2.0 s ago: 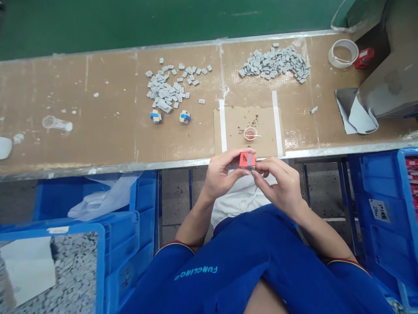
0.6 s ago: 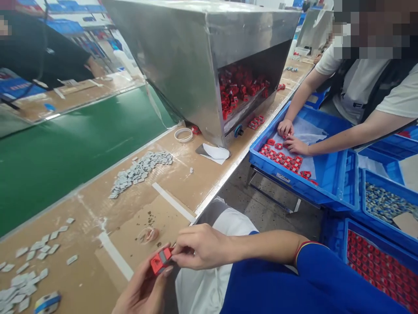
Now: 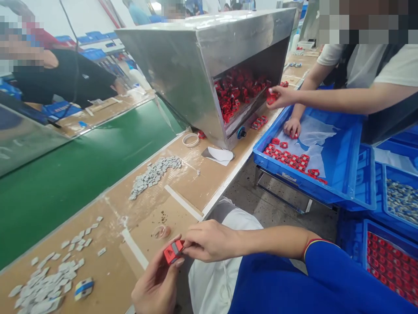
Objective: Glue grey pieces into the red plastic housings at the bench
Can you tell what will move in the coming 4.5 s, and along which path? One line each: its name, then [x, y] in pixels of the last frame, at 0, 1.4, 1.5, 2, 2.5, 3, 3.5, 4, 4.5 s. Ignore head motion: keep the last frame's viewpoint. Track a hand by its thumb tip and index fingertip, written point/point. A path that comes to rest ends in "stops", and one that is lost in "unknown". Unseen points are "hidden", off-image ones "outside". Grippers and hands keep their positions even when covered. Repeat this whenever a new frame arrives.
red plastic housing: [173, 251] [173, 252] [166, 256] [97, 286] [122, 250] [150, 223] [161, 201] [164, 203] [177, 196]
left hand: [182, 254]/[175, 242] [182, 260]/[178, 239] [177, 266]/[172, 243] [86, 310]/[120, 260] [93, 266]/[143, 229] [121, 235]/[164, 208] [148, 216]/[154, 207] [156, 218]/[160, 212] [177, 215]/[171, 193]
right hand: [181, 256]/[188, 254] [183, 253]/[187, 261] [178, 257]/[183, 266] [115, 296]/[86, 304] [130, 261]/[122, 253] [149, 238]/[143, 205] [169, 214]/[150, 185] [171, 212]/[145, 195] [178, 201]/[184, 183]

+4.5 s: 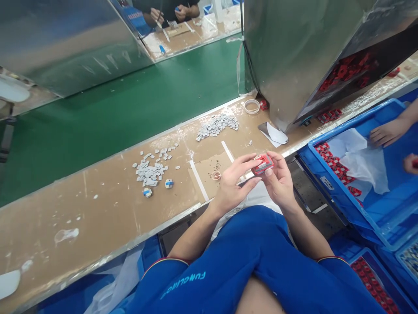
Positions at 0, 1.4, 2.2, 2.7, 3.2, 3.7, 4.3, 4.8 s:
red plastic housing: [263, 165] [242, 167] [232, 169] [286, 153] [315, 152] [353, 115] hidden hidden
left hand: [259, 178]/[262, 162] [240, 172]/[242, 162] [231, 173]/[232, 163] [287, 157]/[282, 149] [315, 153]/[309, 146] [285, 153]/[279, 155] [279, 152]/[273, 155] [278, 151]/[272, 155]
right hand: [265, 170]/[264, 155] [245, 172]/[245, 172] [235, 173]/[240, 179] [291, 164]/[291, 157] [312, 160]/[315, 146] [346, 116]/[348, 114] [310, 123]/[334, 104] unknown

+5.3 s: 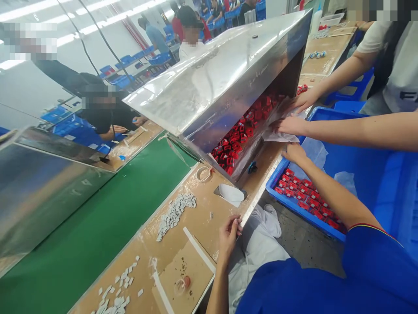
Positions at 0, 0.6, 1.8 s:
right hand: [282, 151]/[283, 142] [323, 201]/[330, 190] [274, 180]/[271, 173]

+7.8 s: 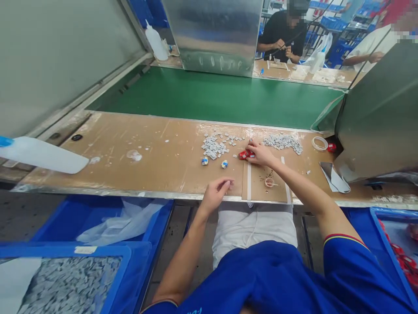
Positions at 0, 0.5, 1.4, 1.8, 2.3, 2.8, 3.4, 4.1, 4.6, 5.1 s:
red plastic housing: hidden [247, 158] [256, 187] [255, 189] [255, 190] [255, 190] [254, 189] [253, 189] [269, 196] [275, 198]
bunch of red plastic housings: [247, 154] [259, 151] stops
thin glue stick: [272, 183] [272, 183] [273, 178] [275, 182] [265, 185] [263, 186] [271, 182] stops
small grey plastic piece: hidden hidden hidden hidden hidden hidden hidden [288, 147] [277, 193] [279, 196]
left hand: [230, 180]/[235, 181] [248, 156]/[249, 149] [259, 190]/[255, 182] [258, 194]/[256, 185] [259, 194]/[257, 187] [259, 194]/[257, 187] [258, 193]/[255, 186] [257, 193]/[255, 181] [272, 200]/[271, 187] [277, 201]/[277, 191]
right hand: [246, 159]/[243, 152] [298, 180]/[295, 176] [275, 177]/[274, 178] [279, 178]/[280, 181] [269, 185]/[270, 185] [267, 185]/[267, 187] [280, 175]/[277, 169] [289, 148]/[286, 148] [277, 194]/[277, 195] [283, 196]/[282, 201]

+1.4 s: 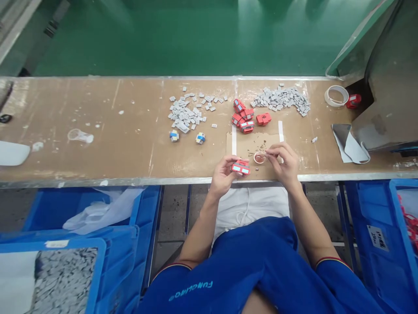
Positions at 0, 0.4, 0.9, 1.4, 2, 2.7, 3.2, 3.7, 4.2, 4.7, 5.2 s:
red plastic housing: [241, 167] [241, 169] [241, 170] [241, 170] [240, 169] [236, 170] [255, 182] [264, 182] [265, 194] [272, 191] [267, 186]
thin glue stick: [264, 154] [267, 158] [253, 164] [251, 165] [263, 159] stops
small grey plastic piece: hidden hidden hidden hidden hidden [289, 107] [265, 178] [268, 181] [266, 193] [274, 191] [269, 186]
left hand: [243, 173]/[239, 161] [245, 175]/[243, 164] [246, 175]/[244, 165] [246, 176]/[244, 166] [244, 175]/[242, 165] [241, 175]/[240, 160] [259, 186]/[260, 169] [267, 187]/[268, 172] [267, 197]/[272, 184] [277, 202]/[279, 183] [273, 196]/[273, 179]
right hand: [266, 153]/[265, 154] [272, 154]/[274, 157] [257, 164]/[259, 165] [254, 165]/[256, 166] [273, 150]/[270, 141] [292, 109]/[287, 109] [266, 180]/[264, 181] [274, 181]/[272, 187] [275, 196]/[270, 197] [280, 196]/[276, 199] [275, 192]/[273, 199]

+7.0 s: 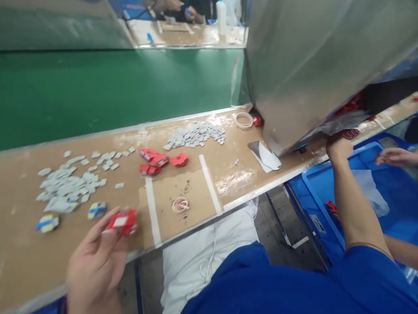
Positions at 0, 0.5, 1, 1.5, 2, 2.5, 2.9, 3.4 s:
red plastic housing: [122, 222] [157, 224] [140, 237] [135, 229] [148, 234] [152, 235] stops
thin glue stick: [183, 207] [183, 207] [182, 209] [188, 202] [180, 213] [163, 225] [178, 211] [180, 211]
left hand: [120, 220]/[115, 214] [159, 231]/[159, 212] [149, 248]/[139, 236] [143, 233]/[145, 221] [157, 239]/[155, 223] [155, 239]/[158, 225] [157, 238]/[158, 224] [159, 238]/[157, 224]
right hand: [328, 135]/[325, 139] [210, 211]/[208, 199] [173, 213]/[170, 215] [182, 203]/[194, 199] [176, 215]/[187, 212] [161, 229]/[165, 227] [177, 213]/[177, 214] [199, 151]/[199, 152]

